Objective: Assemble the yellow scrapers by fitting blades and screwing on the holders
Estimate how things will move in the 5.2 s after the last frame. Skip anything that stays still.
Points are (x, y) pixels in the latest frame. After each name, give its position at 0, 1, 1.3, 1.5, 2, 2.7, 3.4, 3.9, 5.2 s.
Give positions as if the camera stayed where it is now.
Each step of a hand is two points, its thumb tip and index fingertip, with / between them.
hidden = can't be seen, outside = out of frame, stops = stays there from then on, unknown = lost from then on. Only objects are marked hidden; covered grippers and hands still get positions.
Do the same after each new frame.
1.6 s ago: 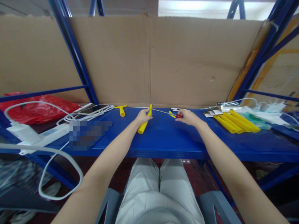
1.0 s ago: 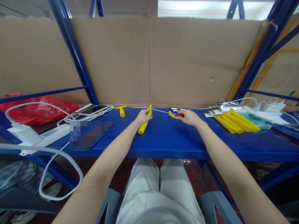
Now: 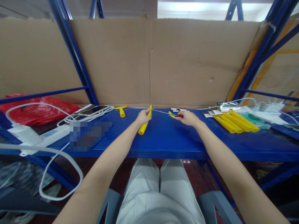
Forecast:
yellow scraper: (146, 121) (147, 122) (148, 123) (150, 125) (151, 124) (152, 121) (154, 119) stops
red-handled screwdriver: (173, 115) (181, 118) (187, 122) (189, 123) (188, 120) stops
black and white packaging card: (178, 109) (178, 109) (178, 109) (178, 109) (178, 109) (178, 109) (178, 109) (177, 109) (173, 97)
left hand: (150, 118)/(151, 109) (153, 119)/(153, 109) (154, 120)/(152, 112) (153, 120)/(153, 113) (155, 118)/(151, 110) (158, 112)/(152, 109) (156, 111)/(155, 107) (150, 114)/(151, 113) (152, 117)/(156, 117)
right hand: (176, 118)/(177, 118) (185, 118)/(185, 119) (192, 123)/(190, 122) (196, 124)/(193, 123) (189, 121)/(189, 119) (186, 122)/(186, 118) (184, 118)/(184, 115) (180, 108)/(184, 107) (175, 99)/(182, 97)

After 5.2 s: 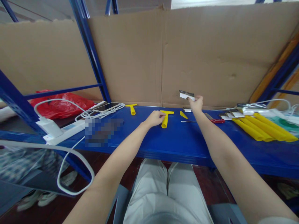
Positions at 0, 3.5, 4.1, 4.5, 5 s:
yellow scraper: (165, 119) (172, 110) (178, 119) (182, 117) (185, 119)
black and white packaging card: (187, 95) (172, 101) (175, 100) (178, 100) (178, 101)
left hand: (163, 116)/(167, 116) (168, 91)/(172, 94) (166, 103)/(171, 102) (166, 95)/(173, 100) (176, 105)/(175, 103)
right hand: (188, 98)/(196, 96) (179, 107)/(183, 107) (181, 105)/(186, 106) (186, 103)/(189, 104) (186, 104)/(190, 104)

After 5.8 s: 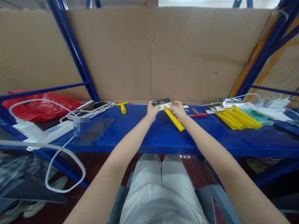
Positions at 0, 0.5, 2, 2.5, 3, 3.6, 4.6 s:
yellow scraper: (172, 117) (172, 120) (242, 112) (233, 108) (237, 110) (243, 114) (243, 114)
black and white packaging card: (162, 103) (159, 109) (228, 101) (228, 100) (223, 100) (230, 101) (230, 101)
left hand: (160, 108)/(156, 102) (157, 109)/(153, 103) (155, 108)/(153, 104) (155, 108)/(154, 105) (159, 113)/(162, 111) (166, 117)/(168, 116) unknown
right hand: (169, 103)/(173, 102) (164, 116)/(162, 111) (241, 106)/(237, 105) (232, 108)/(227, 107) (221, 100)/(219, 101) (198, 106)/(194, 105) (194, 109)/(190, 110)

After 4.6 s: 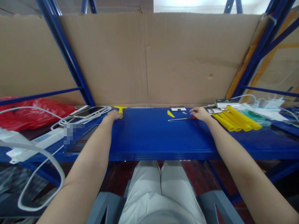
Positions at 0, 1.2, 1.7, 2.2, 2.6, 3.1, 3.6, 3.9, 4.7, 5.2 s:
red-handled screwdriver: (187, 118) (187, 118) (187, 118) (187, 118) (187, 118) (192, 119) (193, 119) (195, 120) stops
yellow scraper: hidden (151, 116) (154, 126) (153, 127) (152, 127) (151, 127) (151, 127) (151, 126) (150, 123) (151, 120)
metal scraper blade: (192, 113) (192, 113) (192, 113) (192, 113) (192, 113) (193, 114) (192, 113) (194, 111) (173, 110) (168, 116)
right hand: (192, 112)/(188, 112) (192, 112)/(188, 113) (192, 112)/(188, 113) (193, 114)/(190, 113) (194, 115)/(192, 115) (193, 115)/(196, 116) (193, 114)/(195, 115) (197, 112)/(196, 113) (178, 112)/(181, 112) (170, 121)/(172, 123)

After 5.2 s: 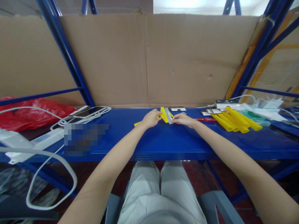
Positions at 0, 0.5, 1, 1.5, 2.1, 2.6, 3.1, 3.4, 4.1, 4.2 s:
metal scraper blade: (169, 116) (170, 114) (169, 117) (169, 117) (169, 117) (172, 119) stops
left hand: (159, 118)/(162, 114) (160, 119)/(164, 114) (161, 121)/(165, 114) (161, 120)/(166, 114) (162, 121)/(168, 116) (164, 122)/(171, 119) (165, 123)/(170, 121) stops
right hand: (170, 121)/(172, 123) (169, 120)/(173, 121) (170, 123)/(174, 124) (170, 122)/(174, 124) (169, 123)/(173, 125) (168, 123)/(172, 124) (168, 124)/(171, 125) (170, 123)/(171, 122) (168, 115)/(173, 117) (168, 114)/(173, 117)

